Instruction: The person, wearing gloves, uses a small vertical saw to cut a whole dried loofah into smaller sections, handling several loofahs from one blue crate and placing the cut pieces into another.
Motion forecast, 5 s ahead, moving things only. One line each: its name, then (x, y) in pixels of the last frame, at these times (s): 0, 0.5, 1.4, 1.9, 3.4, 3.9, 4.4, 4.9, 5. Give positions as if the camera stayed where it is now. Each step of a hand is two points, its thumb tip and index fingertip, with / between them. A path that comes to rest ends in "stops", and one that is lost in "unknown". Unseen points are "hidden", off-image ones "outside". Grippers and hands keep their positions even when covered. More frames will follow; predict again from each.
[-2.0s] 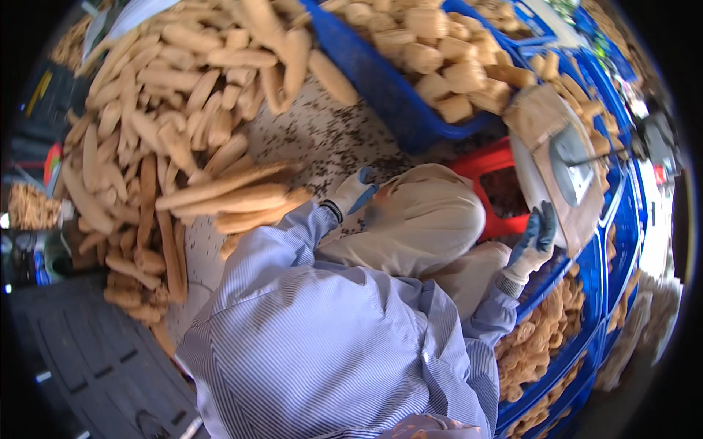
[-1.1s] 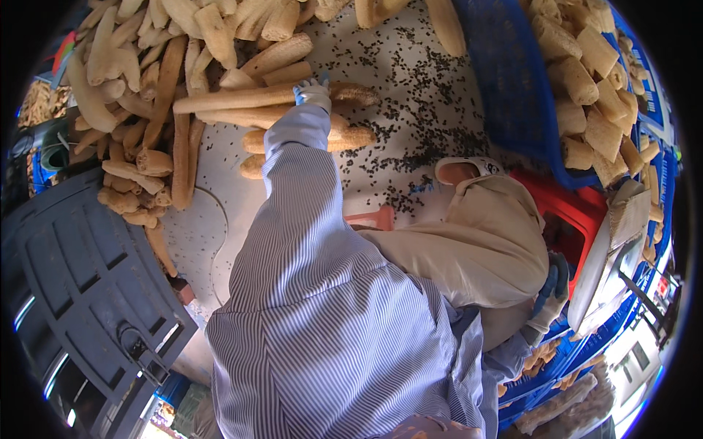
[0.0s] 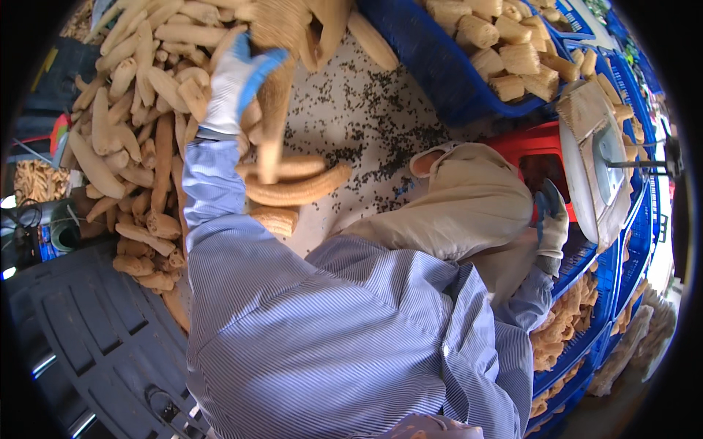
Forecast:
long dark-tipped loofah: (275, 82) (650, 173) (630, 183) (629, 170) (554, 381) (621, 294) (636, 214) (624, 183) (623, 184)
left hand: (283, 47)/(272, 34) outside (593, 150)/(607, 137) (598, 143)/(608, 128) (553, 326)/(578, 316) (576, 220)/(592, 203) (590, 148)/(603, 137) (592, 144)/(602, 138) (589, 142)/(598, 136)
right hand: (540, 199)/(547, 182) (541, 175)/(596, 156) (599, 192)/(616, 188) (605, 185)/(620, 182) (531, 300)/(551, 304) (571, 267)/(604, 264) (598, 221)/(621, 216) (599, 193)/(614, 187) (598, 194)/(613, 187)

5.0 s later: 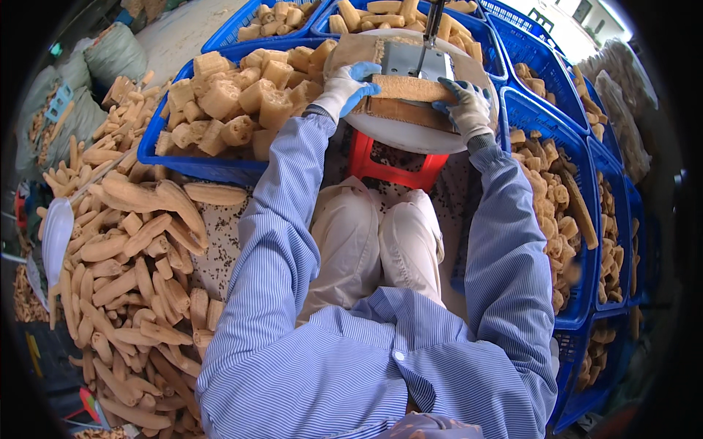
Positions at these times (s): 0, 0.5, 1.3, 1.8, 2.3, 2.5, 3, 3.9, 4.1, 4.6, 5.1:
long dark-tipped loofah: (412, 89) (411, 81) (417, 73) (416, 73) (416, 71) (417, 71) (432, 73) (394, 83) (396, 78) (397, 70) (386, 80)
short cut loofah section: hidden hidden hidden hidden hidden hidden (384, 67) (368, 108) (371, 102) (374, 87) (366, 119)
left hand: (378, 89)/(380, 71) (380, 81)/(382, 65) (384, 58)/(385, 55) (381, 51)/(379, 54) (380, 50)/(377, 49) (379, 48)/(377, 52) (372, 46)/(367, 39) (372, 81)/(372, 69) (375, 75)/(373, 66) (373, 61)/(368, 60) (363, 91)/(365, 66)
right hand: (438, 103)/(441, 80) (436, 96)/(440, 73) (434, 82)/(442, 66) (434, 81)/(441, 66) (432, 78)/(440, 63) (436, 76)/(444, 69) (440, 84)/(443, 67) (426, 96)/(428, 88) (425, 89)/(428, 83) (422, 78)/(427, 78) (470, 102)/(466, 101)

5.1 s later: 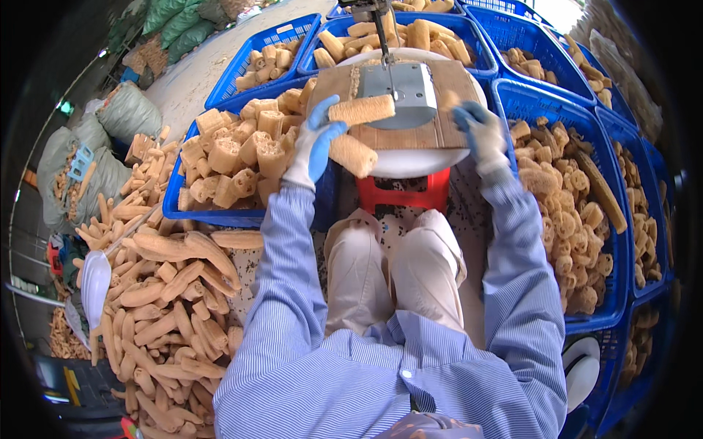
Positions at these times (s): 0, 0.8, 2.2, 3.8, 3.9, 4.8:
long dark-tipped loofah: (362, 110) (558, 247) hidden hidden hidden hidden
long pale loofah: hidden hidden hidden (287, 364) (281, 359) (337, 187)
short cut loofah section: (351, 154) (535, 291) hidden hidden hidden hidden
left hand: (341, 127)/(339, 100) (539, 260)/(540, 232) (393, 248)/(420, 221) (305, 338)/(294, 327) (300, 342)/(285, 330) (317, 218)/(321, 167)
right hand: (456, 109)/(453, 108) (531, 313)/(551, 288) (612, 265)/(610, 249) (516, 233)/(519, 215) (508, 234)/(510, 216) (365, 255)/(324, 129)

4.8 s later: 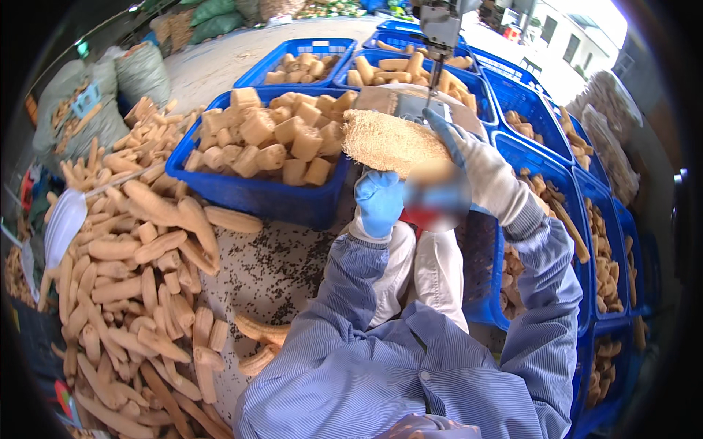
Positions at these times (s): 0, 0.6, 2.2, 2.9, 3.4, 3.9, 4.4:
long pale loofah: (412, 148) (478, 148) (500, 172) (539, 220) (465, 137) (458, 131) (459, 125)
left hand: (382, 173)/(393, 139) (417, 135)/(411, 125) (433, 143)/(426, 138) (493, 202)/(483, 181) (411, 126)/(405, 112) (404, 119)/(392, 101) (397, 116)/(398, 99)
right hand: (424, 197)/(426, 107) (452, 156)/(446, 119) (469, 176)/(467, 141) (507, 235)/(514, 184) (452, 154)/(453, 117) (444, 145)/(444, 111) (440, 138)/(442, 106)

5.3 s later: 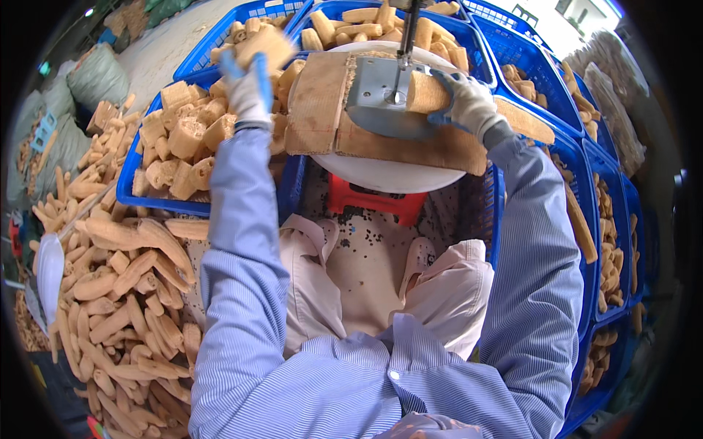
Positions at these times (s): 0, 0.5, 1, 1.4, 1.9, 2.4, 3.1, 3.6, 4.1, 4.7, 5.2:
long pale loofah: (478, 105) (460, 154) (427, 139) (397, 135) (393, 120) (404, 125) (381, 130) (381, 132) (322, 107) (330, 97) (296, 87)
left hand: (270, 52)/(245, 50) (388, 142)/(385, 125) (335, 121)/(333, 100) (314, 140)/(314, 101) (316, 115)/(309, 88) (330, 112)/(325, 85) (281, 114)/(284, 102) (270, 110)/(272, 98) (223, 105)/(221, 91) (235, 91)/(235, 82) (205, 106)/(217, 99)
right hand: (435, 117)/(437, 70) (403, 172)/(402, 115) (443, 158)/(452, 114) (475, 165)/(491, 124) (462, 160)/(483, 109) (466, 158)/(487, 117) (473, 154)/(482, 126) (469, 153)/(477, 127) (411, 120)/(415, 102) (408, 103)/(415, 94) (428, 108)/(434, 100)

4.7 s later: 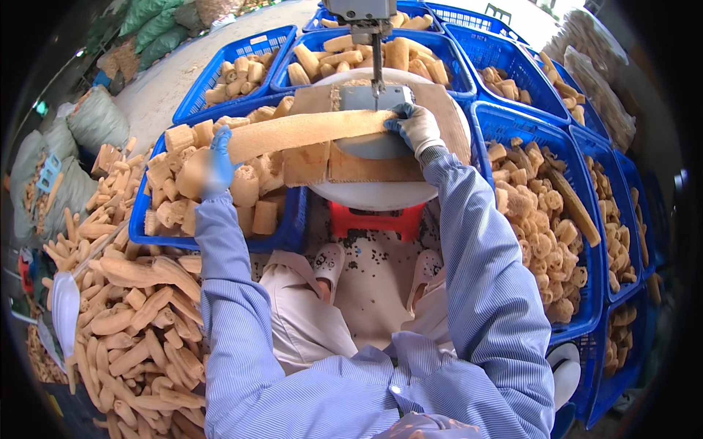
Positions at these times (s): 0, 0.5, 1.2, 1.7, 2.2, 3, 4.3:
long pale loofah: (313, 128) (281, 124) (557, 328) (640, 114) hidden hidden hidden
curved loofah: hidden hidden hidden hidden (289, 370) (276, 359) (443, 151)
left hand: (225, 134)/(224, 125) (199, 151)/(210, 143) (481, 249)/(490, 231) (369, 242)/(366, 213) (265, 359)/(263, 351) (279, 352)/(289, 342) (376, 165)/(358, 140)
right hand: (386, 123)/(391, 113) (404, 125)/(408, 116) (586, 391)/(609, 334) (606, 173)/(623, 169) (502, 207)/(502, 192) (497, 196)/(500, 180) (407, 196)/(407, 123)

